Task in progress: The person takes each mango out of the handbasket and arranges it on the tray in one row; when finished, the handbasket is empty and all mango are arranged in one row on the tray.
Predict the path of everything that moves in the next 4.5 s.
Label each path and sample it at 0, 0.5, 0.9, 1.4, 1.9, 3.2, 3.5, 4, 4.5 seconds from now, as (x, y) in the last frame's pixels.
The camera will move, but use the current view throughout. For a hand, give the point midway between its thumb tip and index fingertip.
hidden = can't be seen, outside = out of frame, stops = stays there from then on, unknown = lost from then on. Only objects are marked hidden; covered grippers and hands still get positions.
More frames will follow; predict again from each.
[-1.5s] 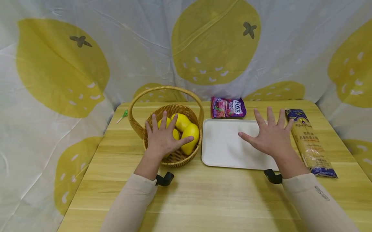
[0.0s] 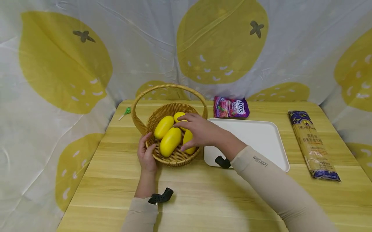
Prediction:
yellow mango: (191, 139) (191, 139) (190, 140) (185, 147) (183, 150) (183, 139) (185, 141) (194, 151) (217, 150)
right hand: (173, 138) (174, 141) (175, 143) (176, 147) (178, 150) (179, 139) (182, 140) (190, 146) (211, 140)

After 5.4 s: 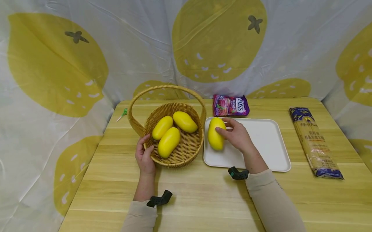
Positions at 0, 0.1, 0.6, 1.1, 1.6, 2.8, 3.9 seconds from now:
right hand: (215, 124) (214, 124) (212, 127) (211, 127) (212, 127) (211, 127) (176, 142)

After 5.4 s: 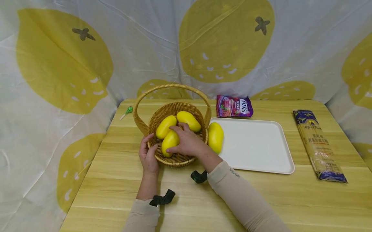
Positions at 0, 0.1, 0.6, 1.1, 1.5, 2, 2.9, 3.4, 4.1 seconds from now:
yellow mango: (171, 142) (171, 142) (171, 143) (172, 143) (170, 142) (175, 134) (196, 148) (219, 148) (235, 134)
right hand: (164, 139) (164, 138) (165, 138) (165, 139) (164, 138) (168, 131) (189, 140) (211, 138) (229, 122)

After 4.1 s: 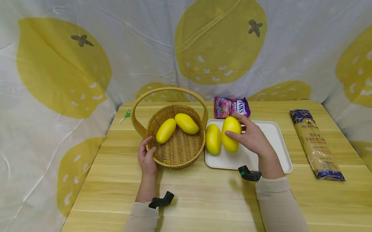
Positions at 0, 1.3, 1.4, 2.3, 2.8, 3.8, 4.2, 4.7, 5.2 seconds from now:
yellow mango: (231, 134) (231, 140) stops
right hand: (225, 123) (225, 129) (225, 130) (225, 131) (225, 130) (180, 130) (160, 121) (154, 126) (153, 130)

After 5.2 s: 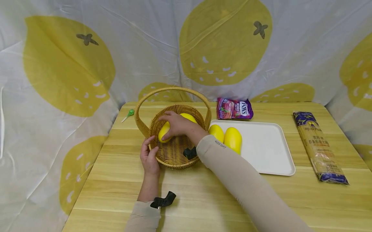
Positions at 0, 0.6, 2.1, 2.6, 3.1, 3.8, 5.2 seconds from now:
yellow mango: (166, 131) (166, 132) (170, 130) (173, 129) (187, 144) (230, 139) (253, 142)
right hand: (156, 130) (156, 131) (160, 126) (165, 127) (177, 140) (225, 133) (250, 131)

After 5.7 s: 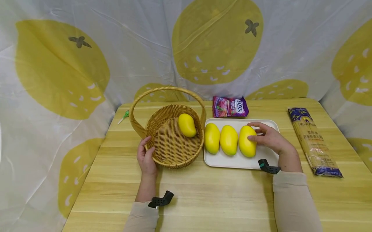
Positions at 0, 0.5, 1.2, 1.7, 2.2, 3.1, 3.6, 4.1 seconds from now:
yellow mango: (187, 125) (187, 125) (187, 125) (187, 125) (187, 125) (187, 125) (187, 125) (178, 128)
right hand: (244, 131) (244, 132) (245, 131) (245, 132) (245, 130) (207, 137) (174, 127) (165, 118)

